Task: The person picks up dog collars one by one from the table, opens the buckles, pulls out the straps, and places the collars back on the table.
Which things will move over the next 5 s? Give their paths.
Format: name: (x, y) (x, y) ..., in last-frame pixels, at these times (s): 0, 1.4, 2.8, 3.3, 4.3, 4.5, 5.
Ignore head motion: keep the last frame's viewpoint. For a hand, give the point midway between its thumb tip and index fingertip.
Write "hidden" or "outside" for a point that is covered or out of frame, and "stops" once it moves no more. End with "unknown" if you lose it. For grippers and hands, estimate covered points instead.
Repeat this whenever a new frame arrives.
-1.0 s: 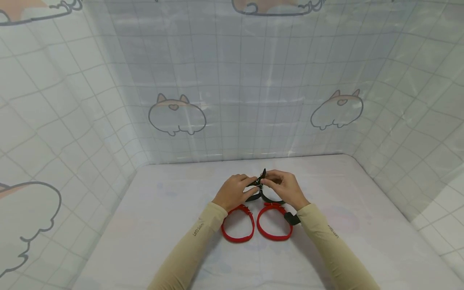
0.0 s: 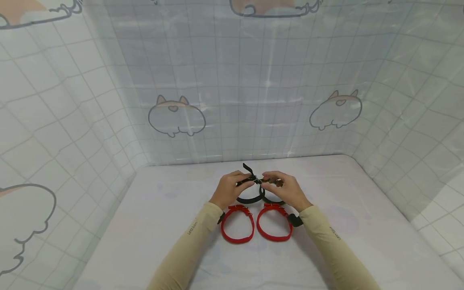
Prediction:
left hand: (247, 182) (247, 181) (249, 183) (245, 180) (247, 180) (246, 179) (238, 173)

